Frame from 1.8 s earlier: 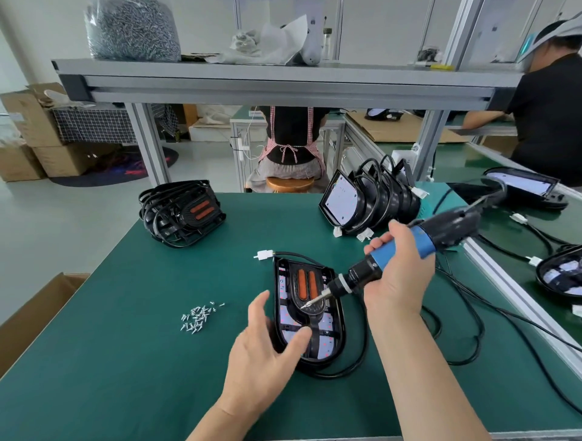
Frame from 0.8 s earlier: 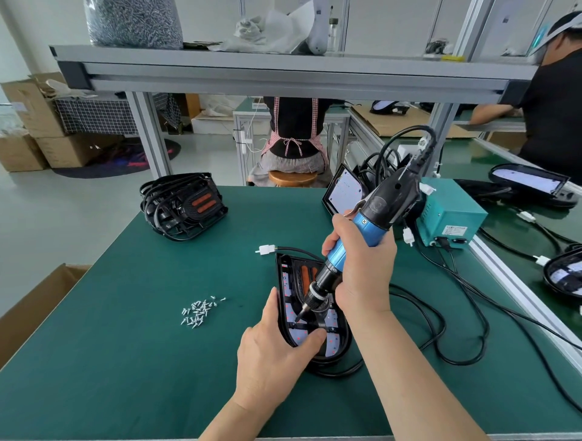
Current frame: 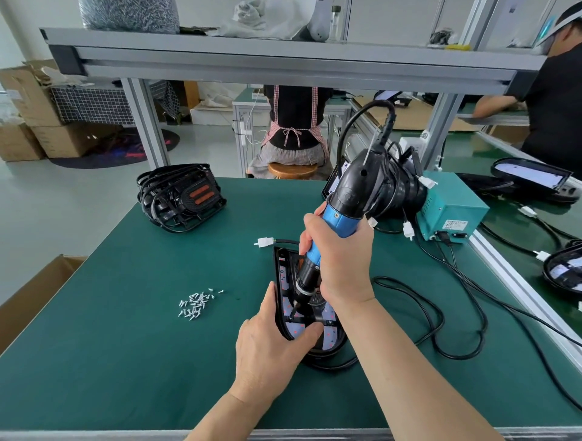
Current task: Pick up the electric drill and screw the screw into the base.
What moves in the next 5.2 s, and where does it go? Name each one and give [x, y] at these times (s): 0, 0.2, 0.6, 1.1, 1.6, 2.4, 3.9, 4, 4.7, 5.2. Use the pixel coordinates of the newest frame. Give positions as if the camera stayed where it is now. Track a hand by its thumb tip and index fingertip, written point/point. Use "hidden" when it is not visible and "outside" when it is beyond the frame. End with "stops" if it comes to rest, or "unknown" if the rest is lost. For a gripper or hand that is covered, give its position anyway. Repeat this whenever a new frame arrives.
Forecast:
blue and black electric screwdriver: [338, 223] [343, 225] [389, 199] [413, 293] [407, 293] [408, 294] [402, 245] [405, 245] [406, 241] [409, 244]
small silver screw: hidden hidden hidden hidden hidden hidden [300, 277] [302, 277] [301, 284] [312, 298]
left hand: [318, 322]/[274, 272] [318, 323]/[280, 274] [320, 324]/[283, 273] [308, 306]/[269, 274] [223, 282]/[221, 281] [211, 292]/[219, 284] [297, 282]/[294, 275] [299, 286]/[295, 278] [300, 290]/[304, 285] [312, 308]/[309, 297]
right hand: [307, 219]/[320, 223] [311, 223]/[321, 220] [360, 180]/[373, 177] [422, 260]/[417, 267] [414, 260]/[409, 267] [415, 261]/[410, 266] [404, 210]/[411, 221] [407, 209]/[412, 221] [400, 208]/[410, 216] [402, 212]/[409, 220]

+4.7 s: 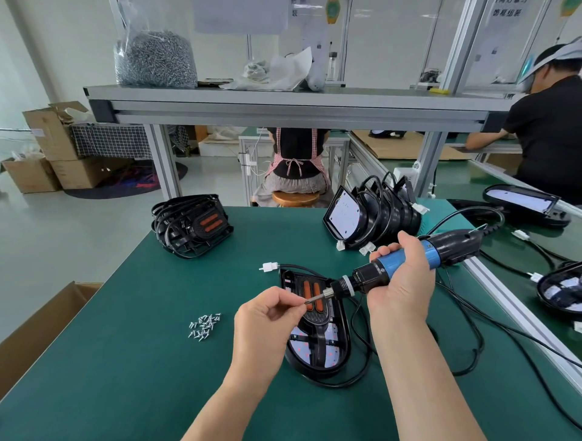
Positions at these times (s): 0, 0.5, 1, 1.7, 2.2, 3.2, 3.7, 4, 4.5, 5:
blue and black electric screwdriver: [398, 262] [401, 265] [395, 280] [382, 228] [347, 212] [329, 210] [326, 214] [349, 204] [442, 270] [427, 297]
small silver screw: [304, 303] [314, 316] [309, 307] [301, 277] [290, 279] [288, 276] hidden hidden hidden hidden
left hand: [303, 309]/[306, 303] [314, 325]/[311, 315] [307, 313]/[309, 298] [313, 298]/[287, 284] [311, 301]/[299, 279] [310, 301]/[296, 278] [309, 301]/[301, 282] [308, 301]/[301, 282] [307, 301]/[296, 292] [304, 301]/[297, 295]
right hand: [391, 233]/[401, 240] [393, 236]/[399, 243] [392, 252]/[398, 257] [371, 207]/[383, 210] [329, 199]/[339, 201] [306, 202]/[317, 204] [303, 209]/[310, 209] [327, 190]/[340, 191] [426, 237]/[431, 247] [415, 276]/[432, 286]

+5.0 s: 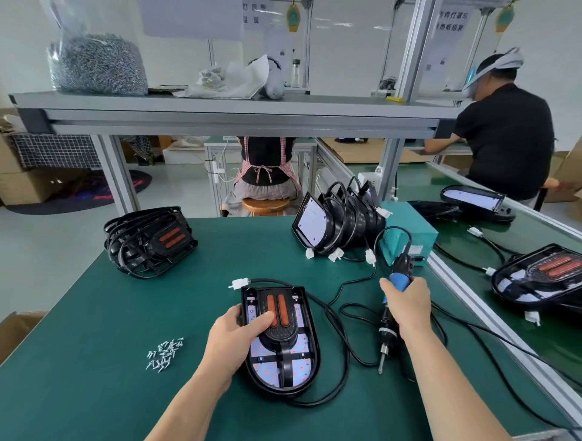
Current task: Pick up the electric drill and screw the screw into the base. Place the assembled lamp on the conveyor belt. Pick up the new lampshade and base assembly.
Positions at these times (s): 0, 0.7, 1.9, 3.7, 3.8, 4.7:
assembled black lamp with orange strips: [280, 338] [275, 334] [356, 272] outside outside outside
left hand: [272, 316]/[266, 310] [249, 314]/[254, 295] [227, 303]/[233, 305] unknown
right hand: [383, 280]/[399, 288] [314, 302]/[313, 291] [380, 248]/[375, 245] outside outside [364, 268]/[379, 249]

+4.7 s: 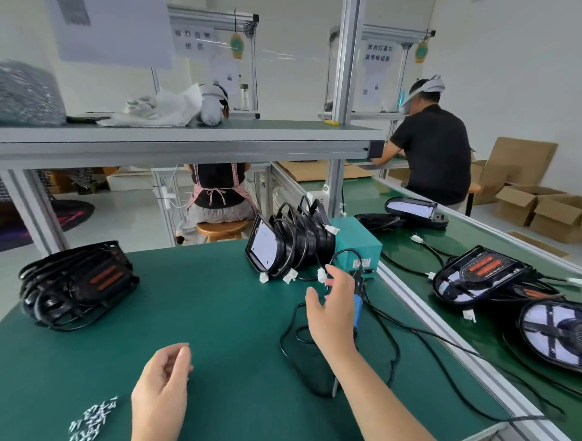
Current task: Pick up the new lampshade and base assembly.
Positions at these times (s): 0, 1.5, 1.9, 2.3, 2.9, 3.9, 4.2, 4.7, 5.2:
black lamp base with white LED panel: [264, 246] [254, 249] [255, 251] [246, 260] [231, 344] [235, 358] [231, 360] stops
black lampshade frame with orange strips: [95, 282] [95, 282] [95, 282] [95, 282] [95, 282] [95, 282] [97, 283] [98, 289] [137, 301]
left hand: [184, 348]/[191, 346] [188, 350]/[194, 348] [188, 349]/[195, 349] [188, 348]/[195, 348] [180, 345]/[168, 327] [98, 300]/[86, 293] [45, 297]/[21, 296] [34, 321]/[32, 316] [106, 345]/[99, 328]
right hand: [313, 288]/[325, 267] [283, 241]/[280, 235] [282, 242]/[281, 238] [276, 257]/[277, 266] [267, 347]/[271, 328] [261, 368]/[259, 327] [255, 370]/[256, 328] [257, 365]/[255, 328] [257, 365]/[256, 328]

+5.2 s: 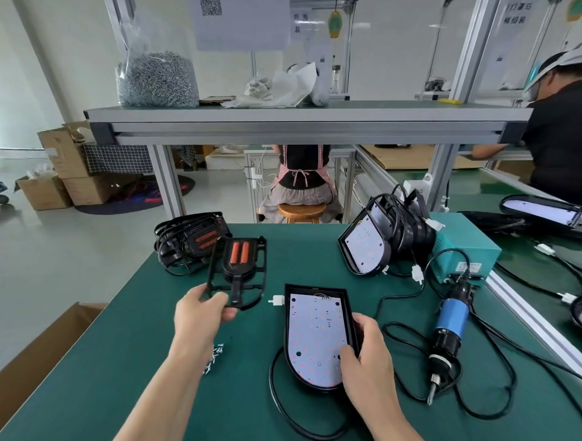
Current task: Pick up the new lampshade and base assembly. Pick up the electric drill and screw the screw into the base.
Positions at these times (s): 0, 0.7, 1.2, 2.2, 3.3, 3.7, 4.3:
blue and black electric screwdriver: [450, 326] [450, 326] [450, 326] [450, 326] [469, 321] [445, 308] [451, 297]
black lamp base with white LED panel: [317, 336] [321, 342] [321, 343] [328, 345] stops
black lampshade frame with orange strips: [238, 267] [321, 327] [320, 327] [327, 329] stops
left hand: [219, 300]/[212, 284] [300, 352]/[297, 326] [293, 323]/[296, 327] [225, 340]/[219, 326] [266, 338]/[274, 335] [341, 355]/[352, 348] [333, 352]/[338, 344]
right hand: [346, 351]/[348, 315] [362, 329]/[350, 312] [346, 339]/[346, 307] [354, 338]/[352, 315] [457, 298]/[457, 307] [443, 273]/[427, 272] [439, 260]/[442, 267]

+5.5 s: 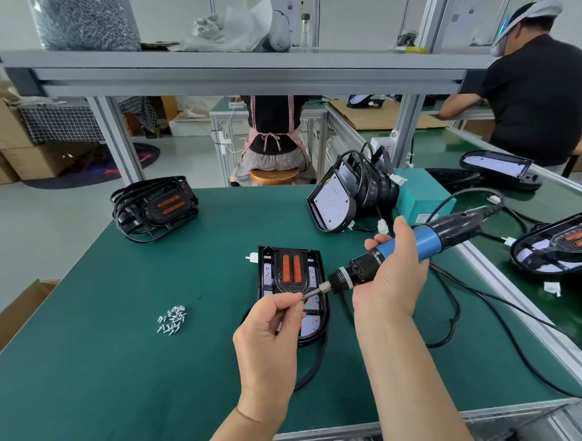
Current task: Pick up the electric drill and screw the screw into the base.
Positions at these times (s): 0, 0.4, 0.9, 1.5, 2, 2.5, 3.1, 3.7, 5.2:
blue and black electric screwdriver: [405, 249] [396, 255] [390, 254] [389, 230] [383, 196] [366, 178] [350, 177] [333, 177] [377, 205]
small silver screw: [302, 298] [301, 299] [297, 311] [306, 298] [315, 271] [315, 254] [311, 255] [309, 257] hidden
left hand: [297, 306]/[304, 295] [299, 304]/[301, 280] [291, 314]/[296, 292] [293, 294]/[282, 274] [272, 269]/[253, 260] [289, 277]/[264, 251] [289, 277]/[271, 252] [289, 276]/[267, 249] [191, 307]/[189, 305]
right hand: [396, 218]/[400, 226] [389, 224]/[394, 235] [375, 226]/[384, 232] [375, 207]/[385, 213] [372, 176]/[385, 180] [352, 167]/[365, 167] [333, 173]/[345, 173] [314, 183]/[326, 179] [367, 185]/[377, 187]

